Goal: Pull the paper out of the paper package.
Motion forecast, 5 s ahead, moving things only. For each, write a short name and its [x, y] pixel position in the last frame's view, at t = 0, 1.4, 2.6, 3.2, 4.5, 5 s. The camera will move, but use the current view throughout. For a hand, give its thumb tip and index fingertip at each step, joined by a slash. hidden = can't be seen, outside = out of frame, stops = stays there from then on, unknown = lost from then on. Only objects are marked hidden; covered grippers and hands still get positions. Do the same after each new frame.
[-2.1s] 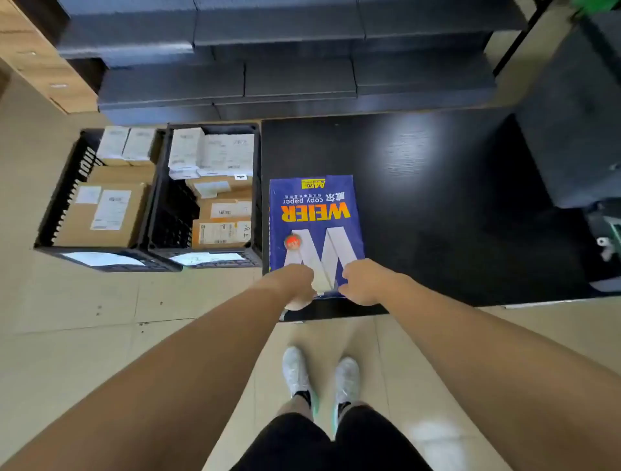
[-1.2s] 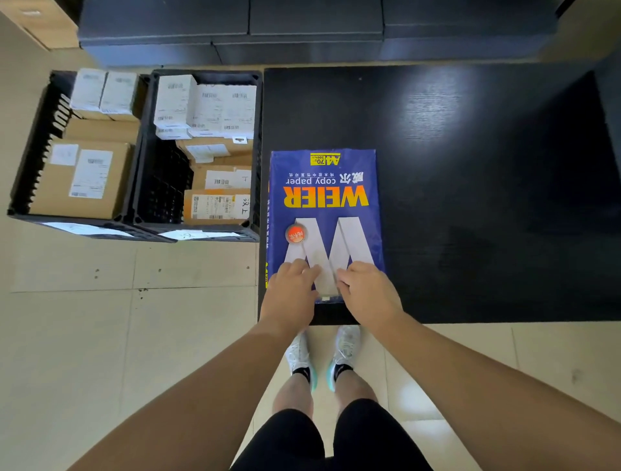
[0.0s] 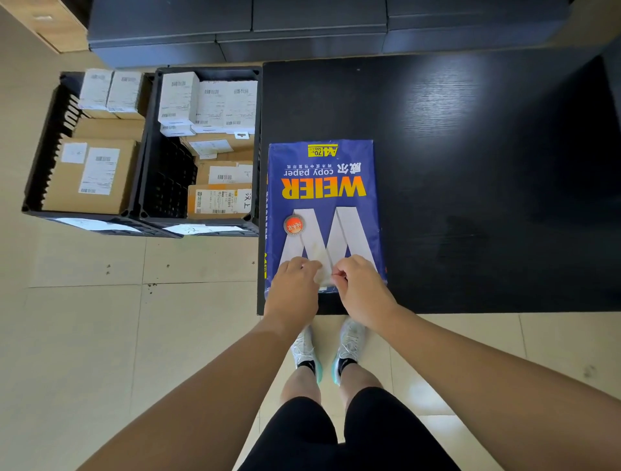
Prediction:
left hand: [309, 281]/[319, 262] [316, 307]/[319, 312] [319, 296]/[315, 302] [323, 283]/[321, 284] [315, 271]/[321, 274] [318, 270]/[322, 272]
right hand: [335, 273]/[334, 272] [342, 307]/[340, 311] [351, 298]/[352, 302] [378, 292]/[375, 295] [385, 290]/[383, 309] [385, 292]/[381, 304]

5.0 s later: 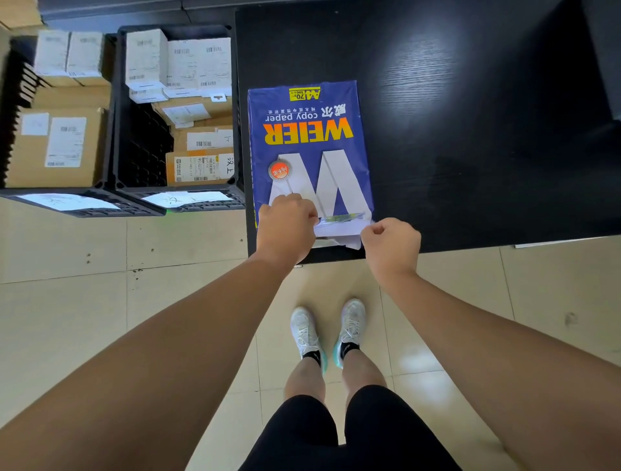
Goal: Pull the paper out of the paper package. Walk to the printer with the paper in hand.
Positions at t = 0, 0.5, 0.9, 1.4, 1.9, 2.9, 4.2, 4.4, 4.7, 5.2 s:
stack of white paper: [342, 228] [330, 246] [318, 255] [321, 259] [328, 270] [339, 376] hidden outside outside outside
left hand: [309, 211]/[313, 216] [306, 235]/[301, 221] [275, 259]/[259, 264] [285, 265]/[283, 272] [297, 284]/[294, 279] [291, 438]/[296, 413] outside outside outside outside
right hand: [377, 230]/[375, 244] [375, 251]/[375, 265] [367, 254]/[364, 258] [363, 255]/[361, 265] [366, 275]/[363, 272] [391, 430]/[386, 424] outside outside outside outside

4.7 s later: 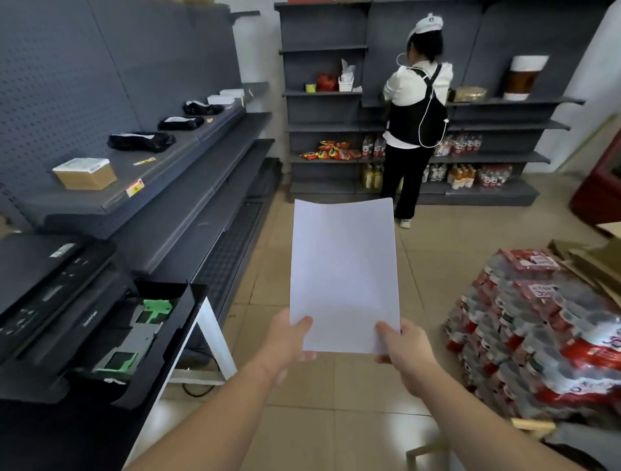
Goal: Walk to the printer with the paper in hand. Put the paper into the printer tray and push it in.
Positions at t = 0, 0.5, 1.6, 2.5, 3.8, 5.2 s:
stack of white paper: [344, 275] [347, 222] [154, 240] [158, 307] [127, 330] [126, 333]
left hand: [307, 314]/[312, 306] [316, 249]/[321, 245] [155, 273]/[151, 270] [166, 330]/[163, 331] [122, 353]/[119, 353] [118, 360]/[110, 367]
right hand: [380, 325]/[377, 329] [373, 259]/[372, 262] [199, 245]/[197, 248] [194, 291]/[193, 293] [152, 311]/[155, 314] [156, 315]/[161, 315]

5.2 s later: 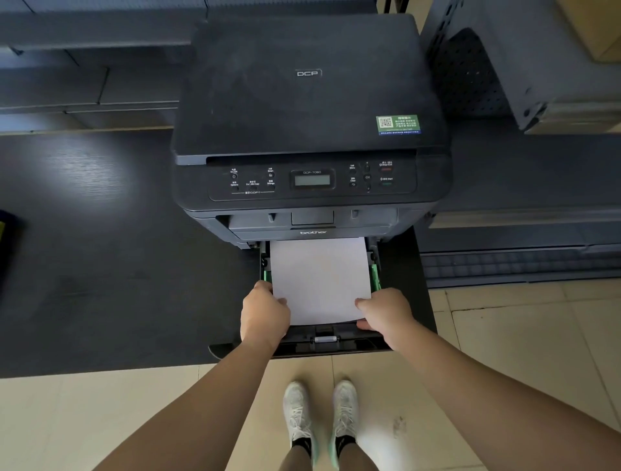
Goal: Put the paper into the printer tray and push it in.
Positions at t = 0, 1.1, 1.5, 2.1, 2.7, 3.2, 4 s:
stack of white paper: [320, 277] [320, 279] [321, 279] [320, 280] [320, 280] [318, 259] hidden
black printer paper tray with green guides: [322, 306] [322, 306] [322, 306] [322, 306] [322, 306] [319, 276] [314, 247]
left hand: [277, 301]/[271, 290] [265, 305]/[266, 300] [265, 303]/[266, 299] [267, 302]/[263, 298] [256, 375]/[231, 346] [252, 312]/[240, 305] [254, 250]/[237, 250]
right hand: [357, 302]/[361, 306] [380, 294]/[383, 303] [375, 291]/[379, 297] [374, 291]/[383, 295] [388, 363]/[409, 334] [383, 304]/[391, 301] [377, 244]/[386, 243]

